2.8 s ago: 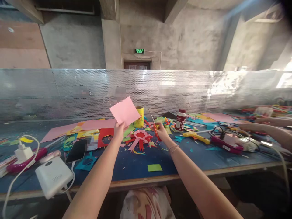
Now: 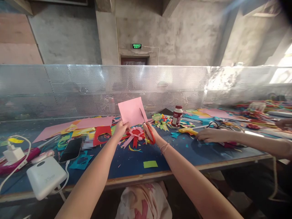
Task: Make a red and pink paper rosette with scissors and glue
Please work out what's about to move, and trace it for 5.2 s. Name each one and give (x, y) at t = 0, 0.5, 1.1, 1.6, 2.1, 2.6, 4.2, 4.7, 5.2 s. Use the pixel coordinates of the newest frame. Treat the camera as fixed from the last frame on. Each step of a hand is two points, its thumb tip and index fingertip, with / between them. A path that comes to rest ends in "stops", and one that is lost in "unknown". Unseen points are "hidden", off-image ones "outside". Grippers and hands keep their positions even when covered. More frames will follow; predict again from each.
pink paper sheet: (132, 112) (131, 113) (134, 114) (134, 114) (134, 115) (136, 116) (138, 118) (141, 119) (143, 120)
red paper with round cutout: (102, 136) (102, 136) (102, 136) (102, 136) (102, 136) (102, 136) (102, 136) (105, 132) (110, 130)
left hand: (131, 122)/(130, 122) (131, 122)/(130, 123) (133, 123)/(129, 128) (134, 123)/(134, 128) (133, 125)/(131, 128) (134, 126)/(134, 126) (132, 124)/(129, 123) (113, 128)/(110, 131) (117, 132)/(113, 129)

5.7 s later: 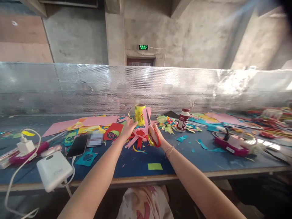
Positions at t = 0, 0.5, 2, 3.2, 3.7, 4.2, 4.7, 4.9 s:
pink paper sheet: (146, 120) (138, 122) (144, 125) (142, 125) (142, 126) (120, 123) (117, 126) (117, 126)
left hand: (136, 121)/(136, 119) (133, 119)/(134, 119) (136, 124)/(137, 124) (135, 124)/(135, 126) (135, 124)/(136, 125) (120, 126)/(121, 126) (126, 124)/(128, 127) (127, 123)/(129, 126)
right hand: (149, 125)/(150, 128) (153, 124)/(150, 136) (154, 121)/(151, 126) (152, 122)/(152, 129) (154, 122)/(152, 131) unknown

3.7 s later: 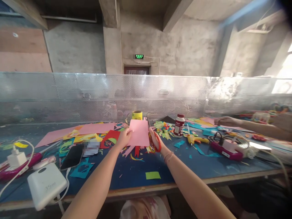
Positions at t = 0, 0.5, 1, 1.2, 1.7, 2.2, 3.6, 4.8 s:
pink paper sheet: (139, 133) (118, 130) (115, 134) stops
red-handled scissors: (154, 137) hidden hidden hidden hidden hidden (160, 143) (160, 143)
pink paper strip: hidden hidden hidden hidden hidden (141, 127) (137, 138) (133, 128)
left hand: (132, 131)/(133, 132) (117, 133)/(118, 133) (123, 131)/(125, 134) (125, 130)/(126, 133) (127, 130)/(128, 133) (135, 131)/(134, 132) (134, 132)/(137, 129) (134, 133)/(134, 135)

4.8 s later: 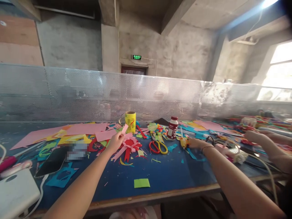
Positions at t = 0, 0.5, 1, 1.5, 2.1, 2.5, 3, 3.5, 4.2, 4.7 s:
yellow glue gun: (185, 142) (190, 126) (173, 128) (155, 130) (153, 131) (151, 131) stops
pink paper strip: (124, 130) (127, 130) (129, 133) (128, 133) (131, 136) (132, 136) (133, 136) (133, 136) (131, 135) (131, 134)
left hand: (125, 135)/(125, 137) (124, 134)/(124, 136) (128, 137)/(128, 139) (128, 137)/(127, 140) (131, 140)/(129, 143) (132, 140)/(130, 144) (132, 140)/(129, 145) (132, 140)/(130, 144) (131, 139)/(128, 143) (130, 137)/(128, 141)
right hand: (188, 145)/(185, 139) (190, 132)/(194, 129) unknown

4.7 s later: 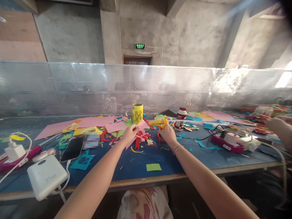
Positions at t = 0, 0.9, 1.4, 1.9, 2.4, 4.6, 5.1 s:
yellow glue gun: (159, 123) (161, 127) (160, 128) (160, 130) (164, 130) stops
pink paper strip: (140, 125) (137, 124) (138, 123) (136, 120) (134, 118) (137, 125) (138, 125)
left hand: (140, 128)/(138, 131) (136, 124)/(135, 129) (136, 124)/(136, 128) (135, 122)/(135, 127) (133, 121)/(134, 124) (136, 124)/(137, 127) (137, 125)/(139, 130)
right hand: (159, 128)/(163, 127) (159, 130)/(164, 130) (159, 131)/(164, 132) (160, 132)/(164, 130) (135, 122)/(136, 126) (139, 123)/(140, 128) (140, 124)/(141, 128)

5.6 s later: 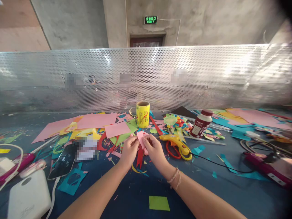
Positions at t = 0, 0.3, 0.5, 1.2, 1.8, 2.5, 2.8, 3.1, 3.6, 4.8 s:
pink paper strip: (141, 139) (142, 139) (142, 139) (143, 139) (142, 141) (144, 143) (144, 142) (145, 143) (142, 142) (157, 137)
left hand: (141, 139)/(145, 139) (140, 139)/(145, 138) (140, 139)/(144, 138) (142, 141)/(146, 136) (141, 137)/(142, 142) (146, 141)/(149, 140) (144, 140)/(148, 140) (146, 142)/(147, 140) (143, 140)/(144, 139) (136, 141)/(134, 135)
right hand: (143, 138)/(144, 143) (143, 137)/(145, 143) (144, 137)/(146, 143) (143, 137)/(146, 144) (142, 138)/(146, 140) (144, 138)/(146, 140) (145, 137)/(147, 140) (145, 137)/(147, 139) (146, 137)/(148, 138) (156, 132)/(158, 132)

